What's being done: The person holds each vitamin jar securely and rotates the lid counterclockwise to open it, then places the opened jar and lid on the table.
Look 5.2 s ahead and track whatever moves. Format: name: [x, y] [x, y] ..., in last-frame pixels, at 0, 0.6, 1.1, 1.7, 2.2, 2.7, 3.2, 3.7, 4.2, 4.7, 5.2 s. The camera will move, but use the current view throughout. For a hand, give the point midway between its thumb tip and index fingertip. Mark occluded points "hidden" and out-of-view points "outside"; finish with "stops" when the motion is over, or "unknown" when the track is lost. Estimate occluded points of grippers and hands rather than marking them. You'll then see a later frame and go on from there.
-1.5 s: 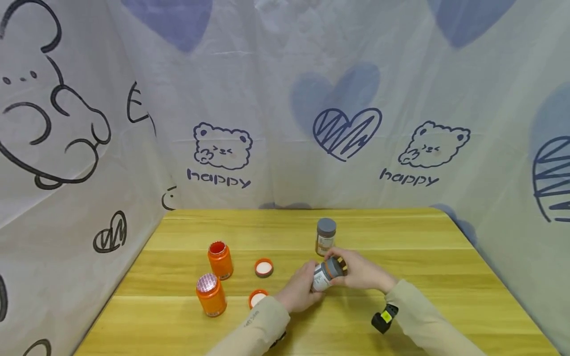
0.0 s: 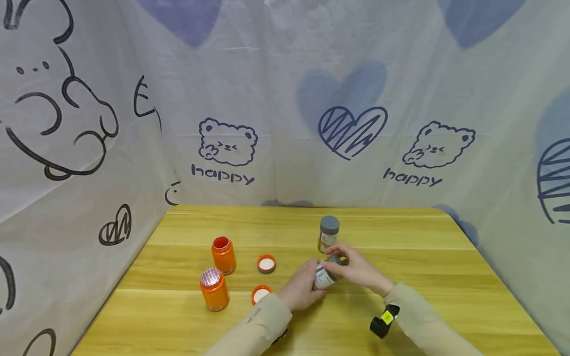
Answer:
gray vitamin jar: [323, 276] [323, 276] [322, 276] [321, 271] [317, 265] [315, 258] [313, 249] [308, 248] stops
gray lid with orange inner rim: [334, 265] [335, 270] [334, 269] [333, 259] [332, 253] [335, 249] [339, 244] [344, 250] [342, 255] [345, 258] [347, 258]
left hand: [322, 274] [320, 274] [320, 273] [320, 269] [317, 262] [317, 256] [315, 246] [310, 246] [308, 247] [307, 249] [305, 252]
right hand: [321, 253] [322, 254] [323, 257] [322, 256] [323, 252] [325, 247] [329, 240] [332, 246] [331, 252] [335, 254] [337, 254]

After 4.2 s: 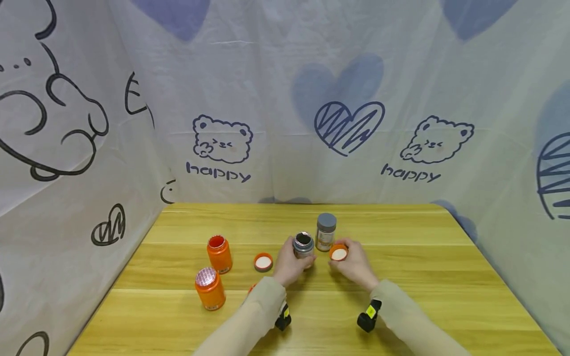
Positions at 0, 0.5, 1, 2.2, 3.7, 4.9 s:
gray lid with orange inner rim: [338, 253] [342, 257] [344, 256] [348, 259] stops
right hand: [328, 250] [332, 252] [334, 251] [339, 256] [340, 260] [320, 221]

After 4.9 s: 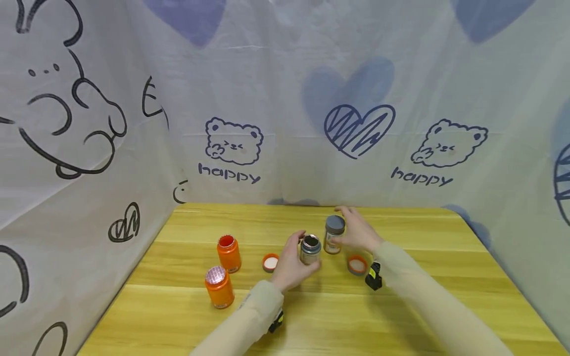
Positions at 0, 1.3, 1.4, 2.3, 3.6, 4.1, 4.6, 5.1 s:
gray vitamin jar: [333, 240] [333, 240] [334, 241] [336, 243] [324, 282] [323, 281] [321, 286] [323, 289]
gray lid with orange inner rim: [335, 223] [334, 224] [334, 224] [344, 229] [341, 262] [335, 266] [332, 271] [333, 275]
left hand: [309, 242] [308, 244] [307, 245] [308, 245] [324, 277] [325, 277] [324, 283] [324, 285]
right hand: [328, 223] [325, 226] [326, 226] [333, 232] [330, 257] [324, 262] [320, 267] [322, 266]

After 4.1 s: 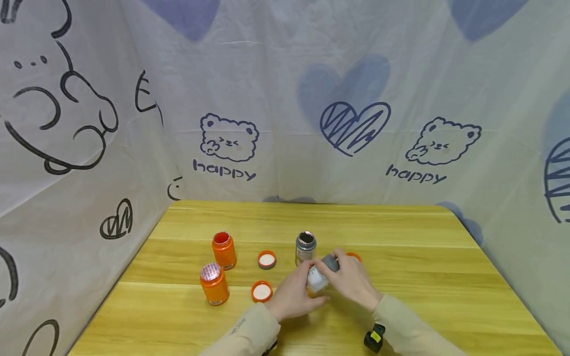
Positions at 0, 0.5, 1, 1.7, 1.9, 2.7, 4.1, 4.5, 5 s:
gray vitamin jar: [318, 278] [316, 283] [318, 285] [316, 287] [316, 287] [313, 287] [318, 290] stops
gray lid with orange inner rim: [330, 263] [327, 268] [329, 272] [327, 273] [327, 272] [323, 274] [329, 277] stops
left hand: [320, 274] [319, 280] [319, 282] [316, 283] [317, 284] [317, 284] [318, 288] stops
right hand: [319, 259] [315, 264] [318, 263] [318, 265] [318, 266] [316, 264] [316, 264] [316, 269] [315, 272]

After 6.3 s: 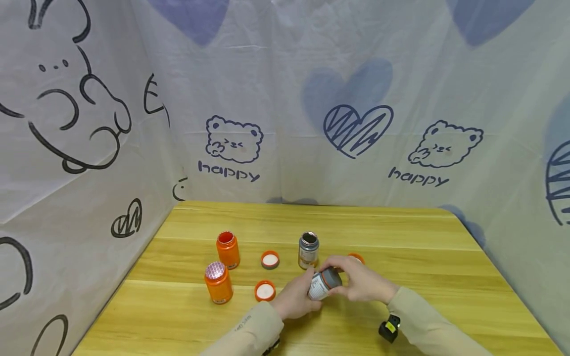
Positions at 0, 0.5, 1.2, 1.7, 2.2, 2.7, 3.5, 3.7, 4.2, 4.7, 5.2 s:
right hand: [319, 277] [320, 277] [321, 258] [320, 265] [320, 269] [319, 271] [322, 278] [322, 278] [320, 276] [318, 261] [319, 265]

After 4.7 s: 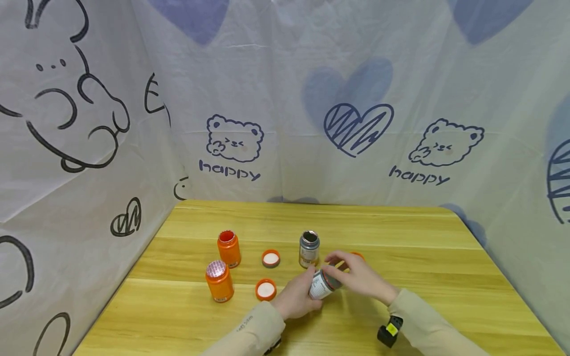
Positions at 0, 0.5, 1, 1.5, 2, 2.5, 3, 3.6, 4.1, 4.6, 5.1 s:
right hand: [319, 260] [320, 264] [320, 268] [320, 269] [320, 270] [323, 276] [323, 277] [320, 267] [326, 259] [323, 268] [322, 270]

